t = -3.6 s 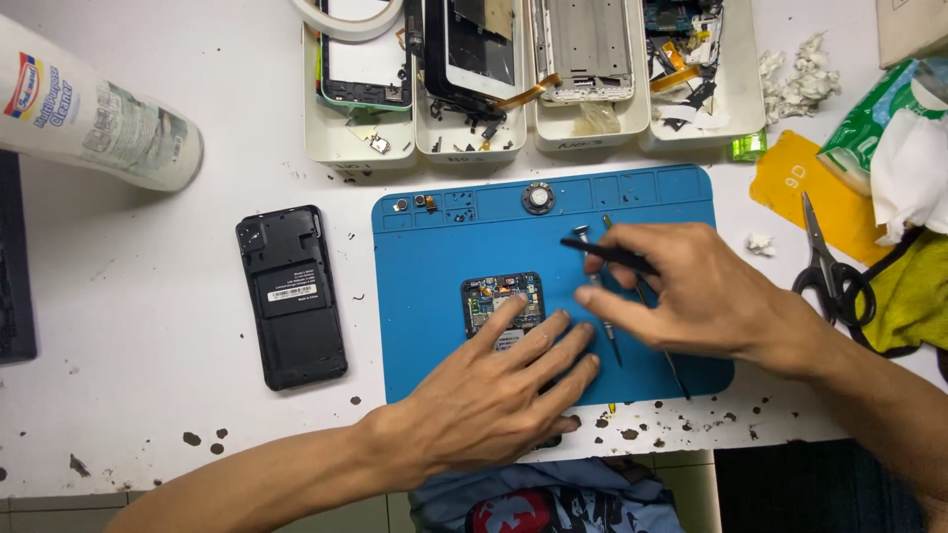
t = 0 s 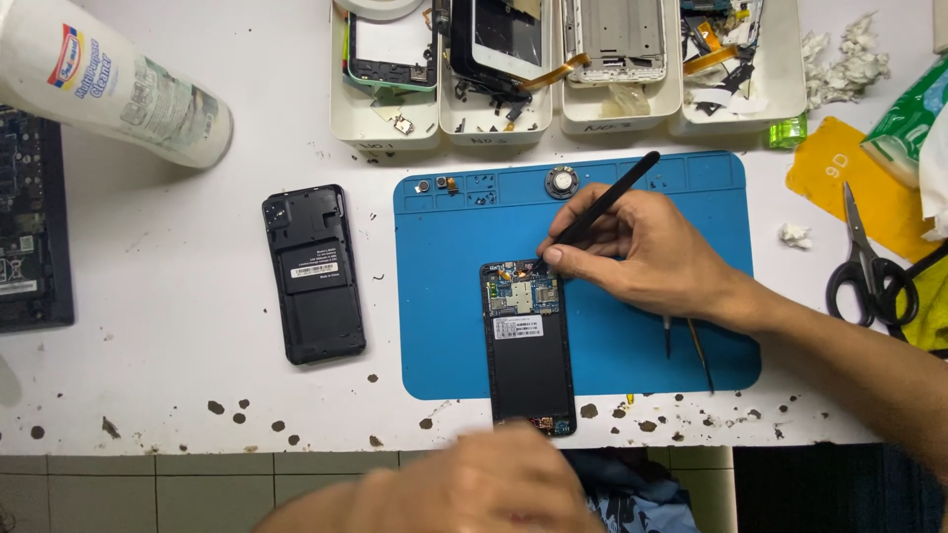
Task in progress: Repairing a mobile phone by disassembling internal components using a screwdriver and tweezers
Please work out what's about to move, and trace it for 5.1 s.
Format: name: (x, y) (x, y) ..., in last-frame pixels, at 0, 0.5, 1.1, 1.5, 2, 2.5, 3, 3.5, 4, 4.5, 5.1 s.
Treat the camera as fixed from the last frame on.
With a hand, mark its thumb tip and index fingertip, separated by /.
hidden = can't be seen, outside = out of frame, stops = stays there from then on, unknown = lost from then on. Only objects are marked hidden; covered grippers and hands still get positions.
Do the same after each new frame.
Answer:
opened phone with exposed circuit board: (527, 348) (529, 348) (529, 344) (530, 343) (528, 343) (527, 347) (526, 350) (530, 343) (504, 317) (492, 305) (490, 305)
black tweezers: (600, 207) (601, 213) (605, 213) (614, 276) (611, 337) (617, 318) (655, 275) (665, 290) (665, 296) (643, 329) (643, 327)
left hand: outside (519, 315)/(510, 260) (518, 311)/(512, 256) (518, 311)/(509, 256) (518, 313)/(510, 254) (517, 315)/(508, 259) (509, 314)/(498, 244) (586, 375)/(493, 284) (510, 359)/(514, 255) (511, 354)/(519, 244) (512, 354)/(518, 246)
right hand: (548, 258)/(551, 237) (546, 268)/(557, 242) (547, 265)/(558, 244) (548, 293)/(564, 279) (564, 316)/(558, 301) (562, 303)/(562, 297) (588, 290)/(590, 260) (615, 296)/(607, 267) (612, 301)/(605, 275) (600, 318)/(597, 305) (599, 322)/(597, 309)

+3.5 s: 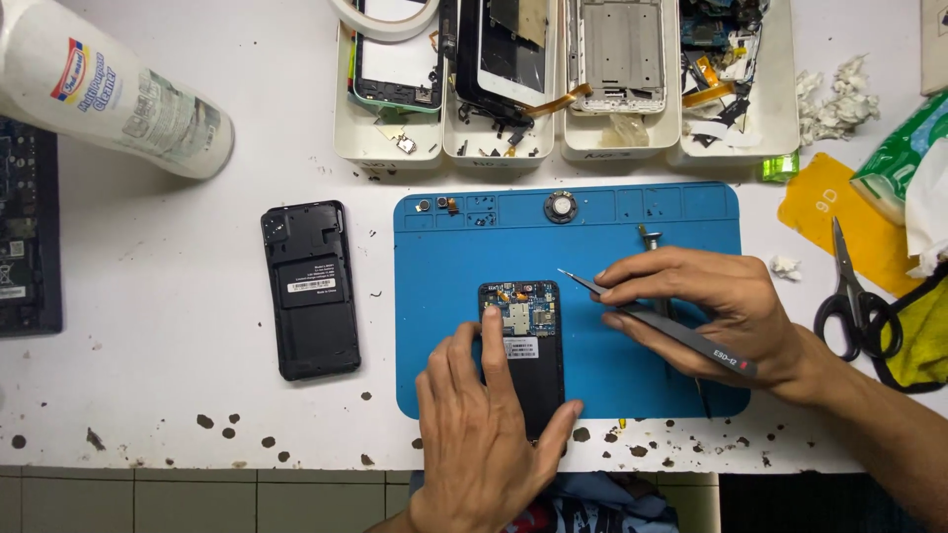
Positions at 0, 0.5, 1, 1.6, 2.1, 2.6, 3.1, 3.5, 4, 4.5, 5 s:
opened phone with exposed circuit board: (524, 367) (499, 342) (487, 329) stops
black tweezers: (659, 323) (659, 329) (636, 359) (636, 357) (632, 353) (632, 358) (630, 358) (628, 357) (610, 364) stops
left hand: (579, 400)/(489, 308) (504, 383)/(511, 281) (505, 377)/(516, 269) stops
right hand: (610, 325)/(603, 297) (606, 330)/(601, 306) (594, 347)/(592, 334) (593, 349)/(591, 337) (591, 343)/(589, 334) (592, 346)/(587, 335) (595, 347)/(586, 336) (592, 346)/(584, 336) (590, 352)/(576, 341) (590, 351)/(575, 340) (586, 340)/(587, 334)

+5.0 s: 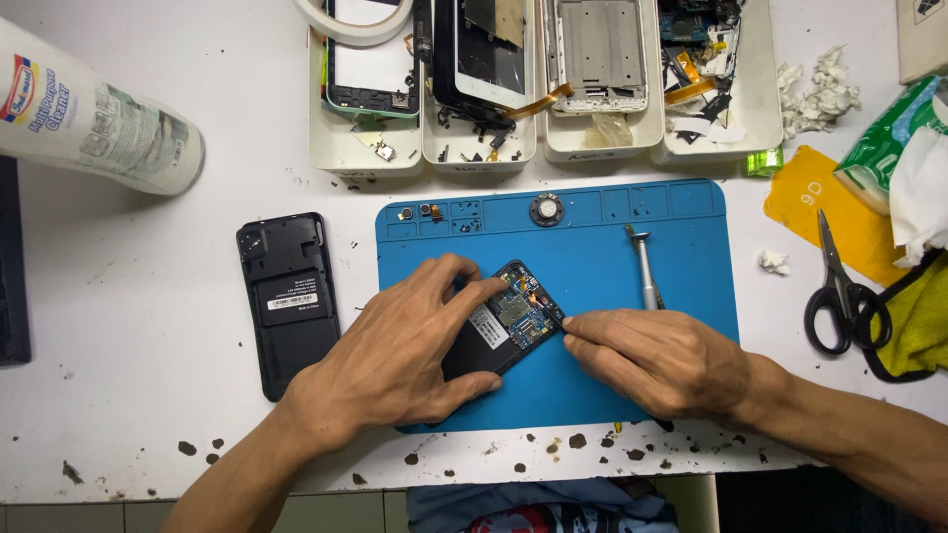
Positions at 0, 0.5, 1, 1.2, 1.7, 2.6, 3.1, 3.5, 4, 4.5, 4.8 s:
black tweezers: (606, 366) (609, 372) (596, 382) (601, 382) (615, 371) (611, 372) (606, 378) (603, 379) stops
right hand: (576, 348)/(577, 342) (577, 356)/(572, 339) (579, 368)/(558, 354) (578, 372)/(561, 354) (597, 358)/(577, 341) (592, 361)/(574, 349) (583, 364)/(568, 354) (583, 367)/(565, 353) (586, 371)/(566, 357) (579, 370)/(561, 355) (578, 367)/(558, 354)

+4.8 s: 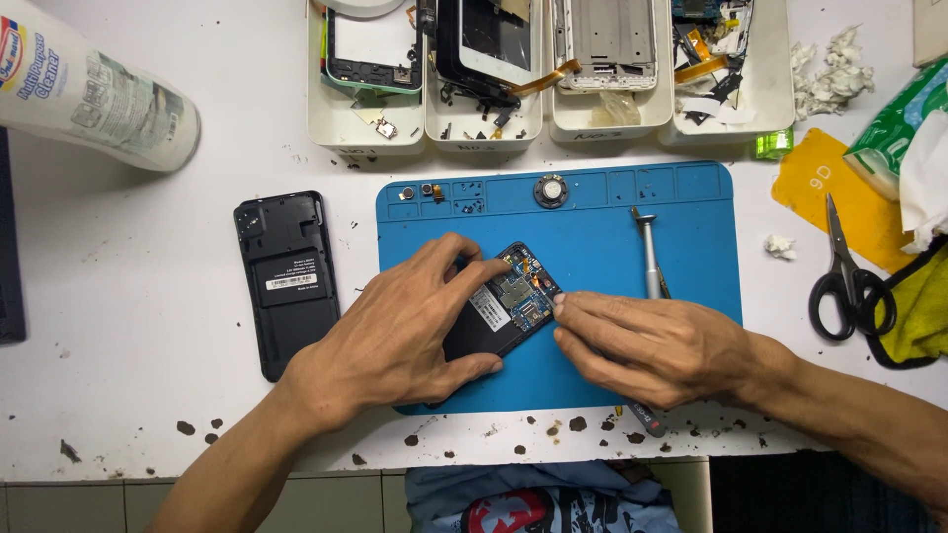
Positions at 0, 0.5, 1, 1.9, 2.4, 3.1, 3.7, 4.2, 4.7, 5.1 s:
opened phone with exposed circuit board: (477, 321) (477, 322) (476, 322) (477, 324) (477, 325) (490, 333) (505, 347) (502, 349) (510, 345) (510, 345)
black tweezers: (601, 361) (607, 362) (609, 363) (626, 350) (666, 270) (686, 268) (655, 310) (669, 301) (683, 275) (631, 301)
tiny orange flex piece: hidden hidden hidden hidden (550, 266) (575, 241) stops
left hand: (496, 371)/(505, 259) (496, 371)/(505, 259) (496, 372)/(505, 259) (498, 372)/(504, 262) (499, 374)/(505, 258) (495, 379)/(454, 289) (515, 391)/(472, 315) (495, 310)/(504, 243) (504, 308)/(490, 248) (504, 308)/(487, 251)
right hand: (580, 349)/(560, 336) (582, 340)/(555, 327) (593, 341)/(559, 328) (616, 332)/(572, 311) (611, 282)/(595, 264) (625, 273)/(623, 244) (650, 294)/(619, 285) (657, 306)/(620, 278) (627, 284)/(619, 255) (576, 307)/(570, 283)

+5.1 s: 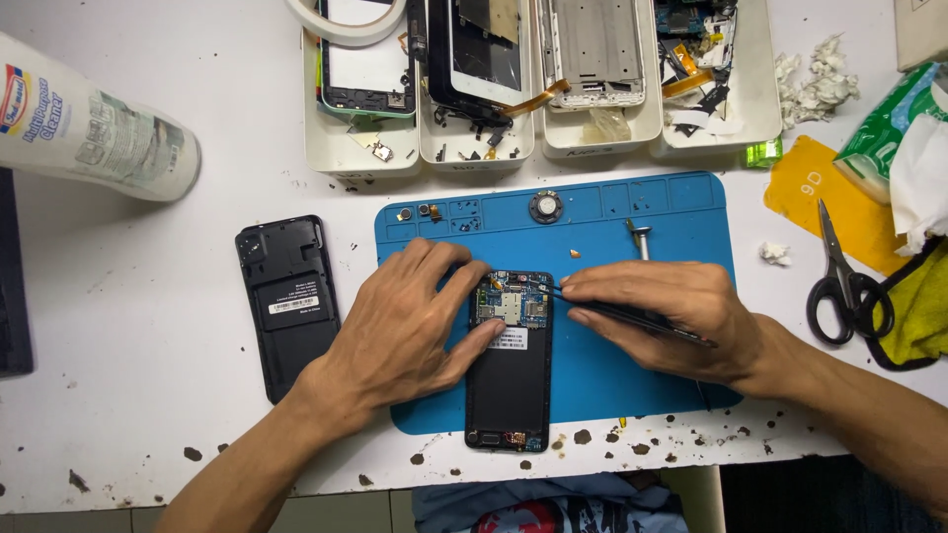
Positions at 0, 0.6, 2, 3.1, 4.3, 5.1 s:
black tweezers: (627, 314) (611, 302) (605, 306) (711, 220) (685, 274) (677, 259)
tiny dark phone component: (523, 277) (523, 277) (513, 280) (620, 191) stops
right hand: (573, 321)/(566, 298) (558, 308)/(553, 284) (561, 313)/(548, 292) (662, 235)/(659, 205) (637, 297)/(622, 263) (629, 276)/(615, 243)

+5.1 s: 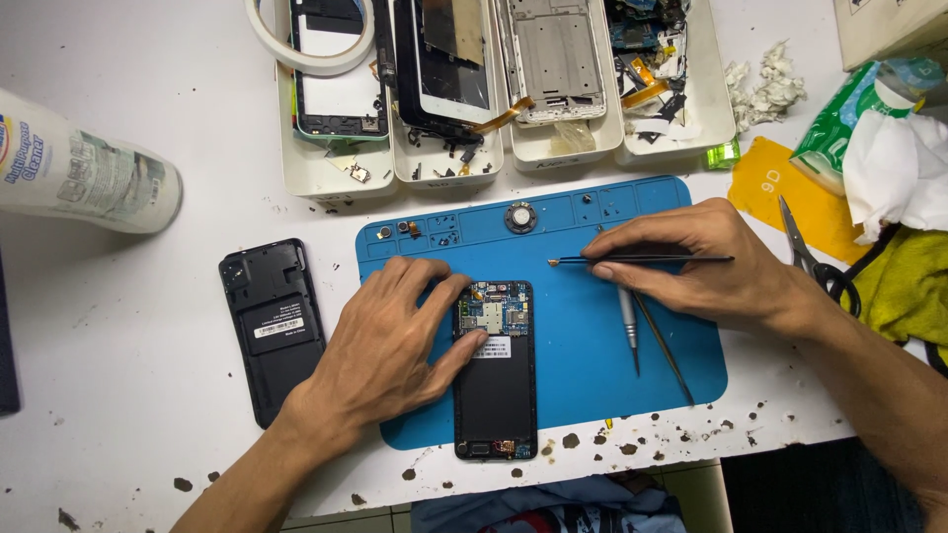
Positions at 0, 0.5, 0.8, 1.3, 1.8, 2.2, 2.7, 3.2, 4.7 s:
black tweezers: (644, 259) (653, 257) (648, 262) (640, 264) (639, 264) (638, 272) (638, 277) (638, 293) (688, 225)
tiny orange flex piece: (554, 264) (554, 264) (554, 264) (554, 264) (548, 265) (548, 269) (550, 268) (551, 268) (605, 199)
right hand: (601, 279)/(585, 248) (606, 279)/(590, 250) (605, 288)/(586, 251) (597, 287)/(581, 253) (596, 283)/(581, 252) (594, 295)/(580, 261) (593, 296)/(578, 268) (592, 307)/(582, 275) (635, 221)/(636, 196)

